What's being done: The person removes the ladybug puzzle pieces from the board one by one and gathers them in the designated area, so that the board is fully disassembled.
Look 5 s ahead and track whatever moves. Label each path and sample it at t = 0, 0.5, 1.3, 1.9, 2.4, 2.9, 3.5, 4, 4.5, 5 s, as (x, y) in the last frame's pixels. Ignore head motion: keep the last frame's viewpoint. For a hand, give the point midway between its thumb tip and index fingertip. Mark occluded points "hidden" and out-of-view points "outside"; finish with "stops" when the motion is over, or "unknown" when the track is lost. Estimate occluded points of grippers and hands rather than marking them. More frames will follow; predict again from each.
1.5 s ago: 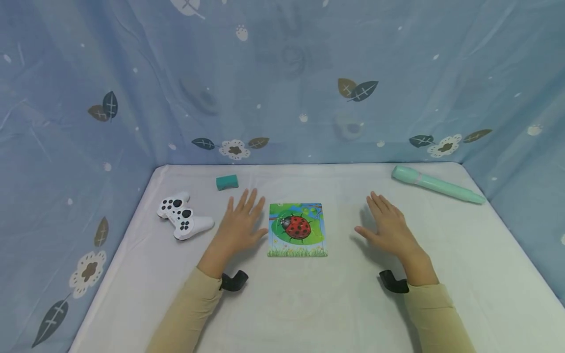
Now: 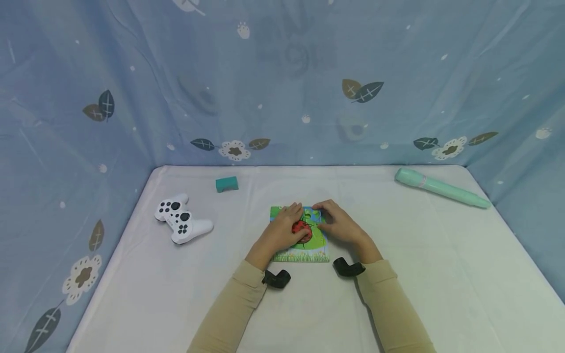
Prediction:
blue and green corner puzzle piece: (315, 217) (316, 217) (361, 212) (419, 215) stops
right hand: (316, 218) (318, 216) (367, 209) (427, 212) (433, 211) (412, 204) (322, 209) (302, 222) (303, 219) (303, 217)

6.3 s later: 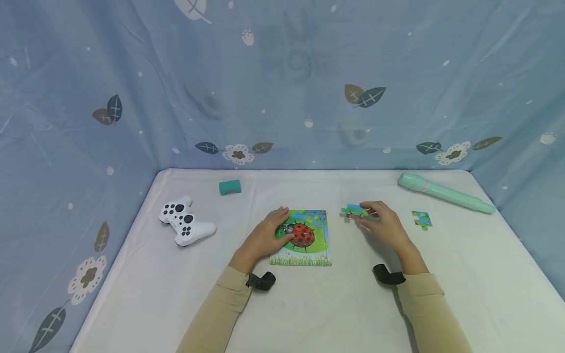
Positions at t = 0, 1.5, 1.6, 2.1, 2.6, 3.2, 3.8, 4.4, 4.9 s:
blue, green and red edge puzzle piece: (355, 212) (389, 214) stops
right hand: (363, 213) (397, 213) (394, 212) (347, 216) (299, 221) (289, 231) (289, 231) (289, 219) (288, 218)

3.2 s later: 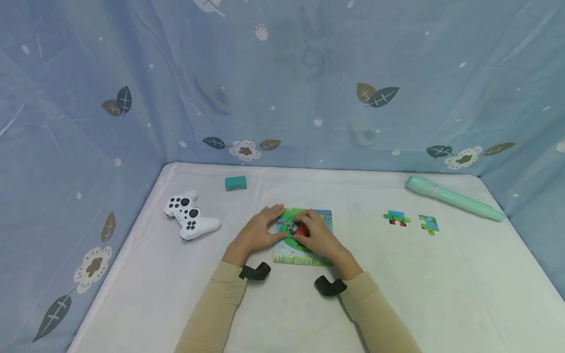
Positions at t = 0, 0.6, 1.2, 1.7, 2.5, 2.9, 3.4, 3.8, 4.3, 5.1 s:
green corner puzzle piece with black patch: (290, 220) (289, 219) (289, 218) (289, 217) (336, 212) (361, 212) stops
right hand: (294, 230) (294, 230) (294, 218) (294, 217) (343, 211) (368, 211) (371, 212) (354, 214) (329, 235) (327, 238)

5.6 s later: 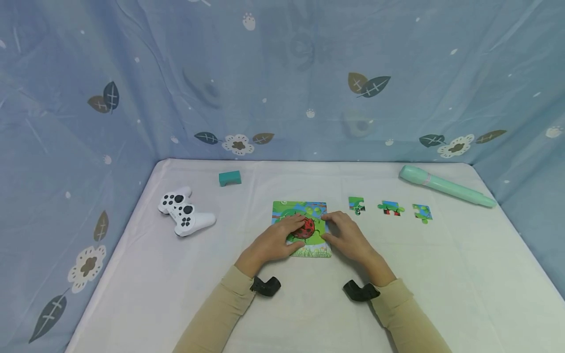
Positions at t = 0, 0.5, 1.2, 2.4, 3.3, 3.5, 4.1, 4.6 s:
red and lime green edge puzzle piece: (315, 226) (328, 220) (409, 229) (426, 234) stops
left hand: (306, 234) (307, 234) (306, 234) (306, 234) (297, 232) stops
right hand: (323, 228) (337, 221) (420, 229) (441, 231) (349, 229) (320, 228) (304, 229) (305, 230)

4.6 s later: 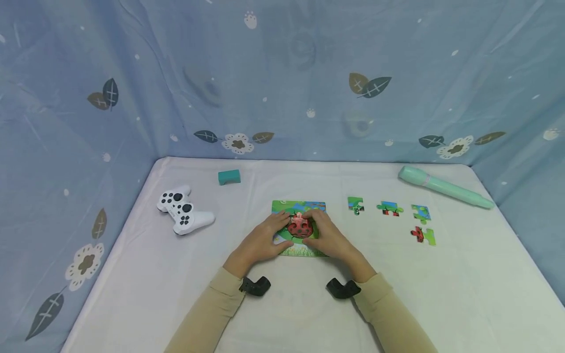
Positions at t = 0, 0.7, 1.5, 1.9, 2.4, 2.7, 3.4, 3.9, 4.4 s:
red black-spotted puzzle piece: (299, 225) (302, 220) (375, 224) (393, 228) stops
right hand: (304, 229) (311, 221) (381, 224) (402, 229) (402, 231) (401, 228) (339, 227) (294, 226) (289, 228)

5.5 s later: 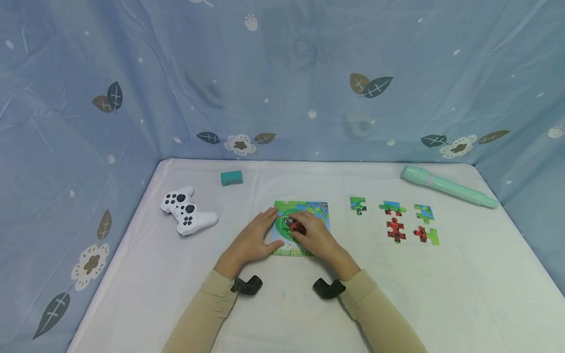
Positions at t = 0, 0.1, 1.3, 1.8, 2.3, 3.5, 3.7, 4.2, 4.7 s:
green edge puzzle piece with ladybug face: (286, 226) (286, 225) (360, 226) stops
lime green corner puzzle piece with grass: (318, 243) (318, 243) (318, 243) (318, 243) (318, 243) (318, 244) (318, 242) (351, 234) (412, 244)
left hand: (281, 228) (282, 228) (282, 229) (282, 229) (290, 235) (306, 252) stops
right hand: (290, 226) (291, 226) (368, 227) (369, 226) (336, 237) (323, 245) (325, 243) (360, 237) (421, 247)

